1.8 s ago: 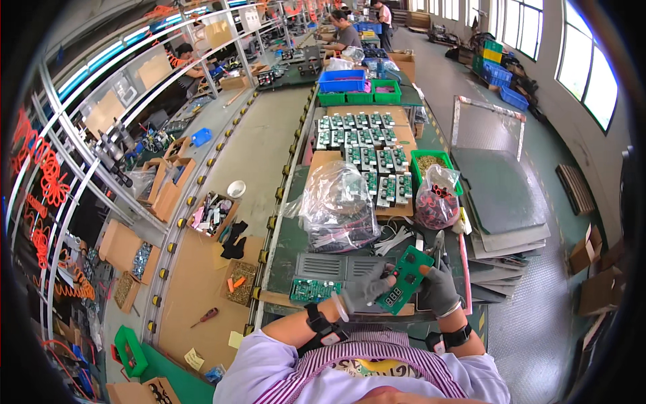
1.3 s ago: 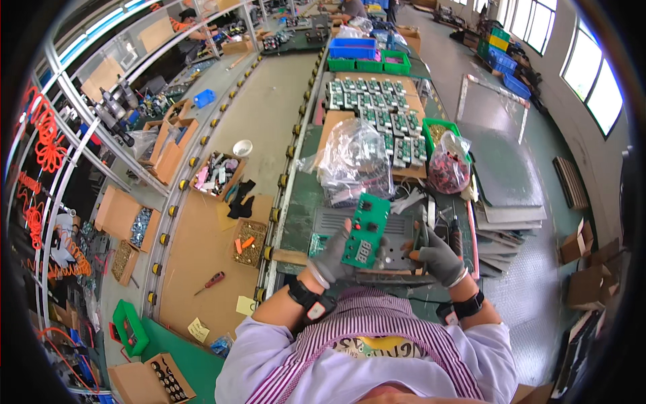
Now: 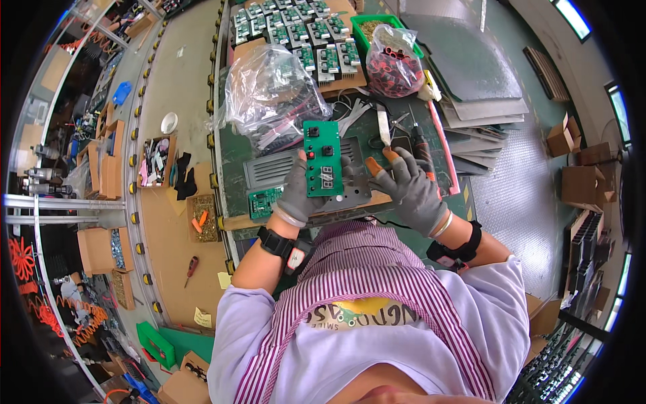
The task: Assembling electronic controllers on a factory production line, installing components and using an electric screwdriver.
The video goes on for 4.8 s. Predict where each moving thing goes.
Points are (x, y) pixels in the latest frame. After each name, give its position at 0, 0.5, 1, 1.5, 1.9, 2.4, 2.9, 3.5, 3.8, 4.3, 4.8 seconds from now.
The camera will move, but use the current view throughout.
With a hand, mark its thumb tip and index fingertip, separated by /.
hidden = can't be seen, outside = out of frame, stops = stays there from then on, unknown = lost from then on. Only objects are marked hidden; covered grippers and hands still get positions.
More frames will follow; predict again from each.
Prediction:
green circuit board with digital display: (323, 159) (331, 152) (315, 154) (322, 163) (322, 163) (346, 184) (340, 185) stops
orange and black electric screwdriver: (425, 162) (425, 162) (425, 162) (425, 162) (425, 162) (425, 162) (427, 167) (432, 161) (442, 157) (539, 183) (486, 248)
left hand: (300, 148)/(336, 149) (310, 141)/(346, 142) (293, 147)/(326, 146) (303, 149)/(333, 154) (305, 153)/(331, 162) (340, 198)/(343, 179) (335, 204)/(338, 182) (333, 208)/(339, 188) (338, 204)/(341, 182) (209, 235)/(211, 232) (222, 223)/(224, 220)
right hand: (396, 188)/(378, 171) (390, 179)/(375, 163) (381, 211)/(361, 200) (447, 170)/(447, 149) (443, 119)/(444, 106) (433, 161)/(440, 144) (433, 173)/(420, 163) (429, 166)/(419, 165) (449, 153)/(443, 144) (543, 164)/(530, 147) (522, 234)/(522, 187)

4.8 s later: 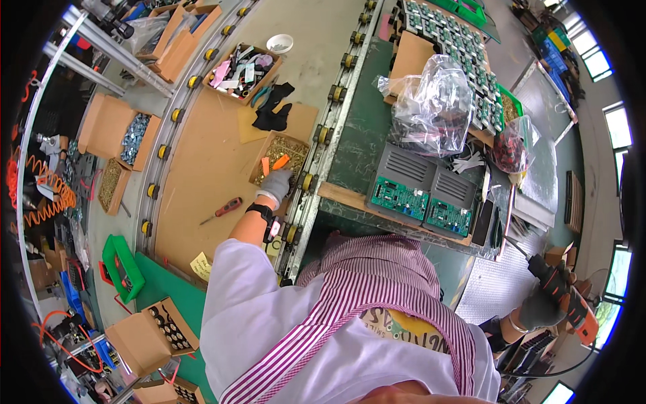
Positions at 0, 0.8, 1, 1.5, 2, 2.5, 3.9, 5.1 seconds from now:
orange and black electric screwdriver: (565, 298) (570, 279) (568, 280) (578, 267) (568, 272) (558, 285) (583, 250) (520, 200)
left hand: (285, 178)/(288, 175) (264, 171)/(266, 175) (268, 175)/(269, 178) (269, 171)/(271, 175) (274, 166)/(275, 169) (404, 211)/(406, 216) (463, 193)/(460, 194) (443, 233)/(443, 207)
right hand: (565, 300)/(573, 278) (558, 277)/(572, 257) (556, 276)/(569, 263) (560, 264)/(560, 245) (552, 267)/(551, 242) (531, 270)/(548, 228) (549, 231)/(550, 227) (479, 201)/(496, 193)

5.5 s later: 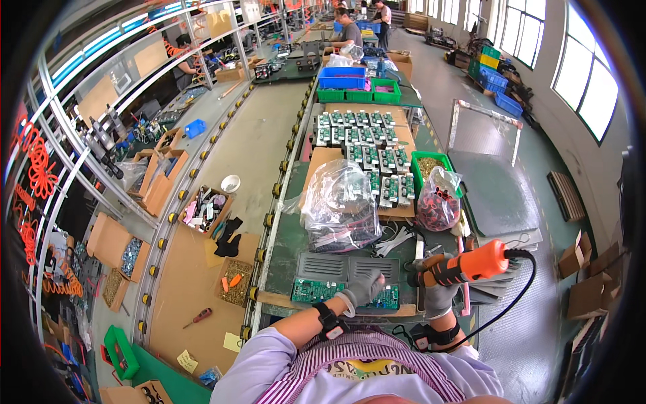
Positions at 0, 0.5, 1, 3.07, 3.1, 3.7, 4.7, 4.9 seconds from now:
orange and black electric screwdriver: (464, 267) (468, 278) (470, 300) (427, 264) (423, 262) (391, 242) (384, 218) (367, 226)
left hand: (383, 284)/(380, 281) (377, 288)/(378, 293) (378, 294)/(378, 305) (348, 286)/(352, 294) (344, 285)/(348, 294) (336, 297)/(338, 300) (333, 279)/(339, 285) (327, 279)/(335, 286)
right hand: (423, 272)/(433, 259) (438, 288)/(438, 269) (418, 297)/(427, 288) (384, 276)/(390, 263) (380, 274)/(387, 262) (355, 265)/(360, 255) (370, 231)/(357, 225) (355, 239)/(340, 232)

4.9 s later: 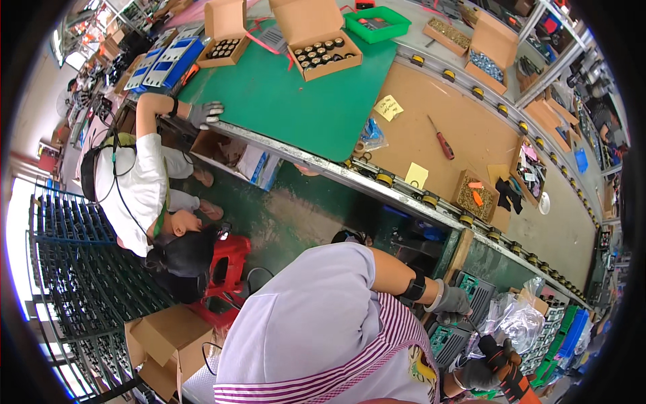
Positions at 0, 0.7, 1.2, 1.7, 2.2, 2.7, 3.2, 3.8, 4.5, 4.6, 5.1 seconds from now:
orange and black electric screwdriver: (511, 376) (506, 382) (503, 381) (499, 381) outside outside (477, 385) (484, 373) (488, 386) (490, 385) (481, 391)
left hand: (470, 313)/(460, 317) (471, 316)/(461, 321) (467, 317)/(457, 323) (460, 312)/(448, 316) (347, 223)/(352, 219) (375, 227)/(374, 230) (415, 316)/(408, 316) (420, 326)/(414, 326) (431, 319)/(425, 321) (437, 320)/(431, 323) (449, 327)/(439, 331)
right hand: (508, 365)/(514, 349) (505, 371)/(513, 355) (502, 375)/(511, 357) (497, 373)/(505, 358) (484, 400)/(495, 385) outside (469, 358)/(473, 357) (467, 347)/(475, 344) (477, 372)/(483, 360) (479, 375)/(485, 361) (476, 383)/(484, 366)

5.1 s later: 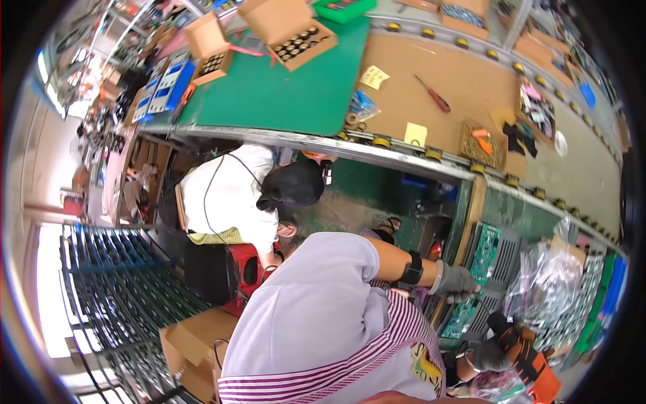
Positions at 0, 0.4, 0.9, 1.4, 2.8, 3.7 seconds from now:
orange and black electric screwdriver: (525, 357) (538, 343) (539, 342) (532, 332) (534, 347) (506, 338)
left hand: (479, 286)/(469, 292) (484, 281)/(471, 290) (486, 248)/(491, 236) (466, 272)/(486, 250) (474, 238)/(469, 244) (464, 235)/(462, 239)
right hand: (518, 347)/(525, 326) (530, 336)/(539, 314) (533, 319)/(552, 325) (524, 306)/(545, 314) (527, 327)/(541, 314) (503, 287)/(506, 292)

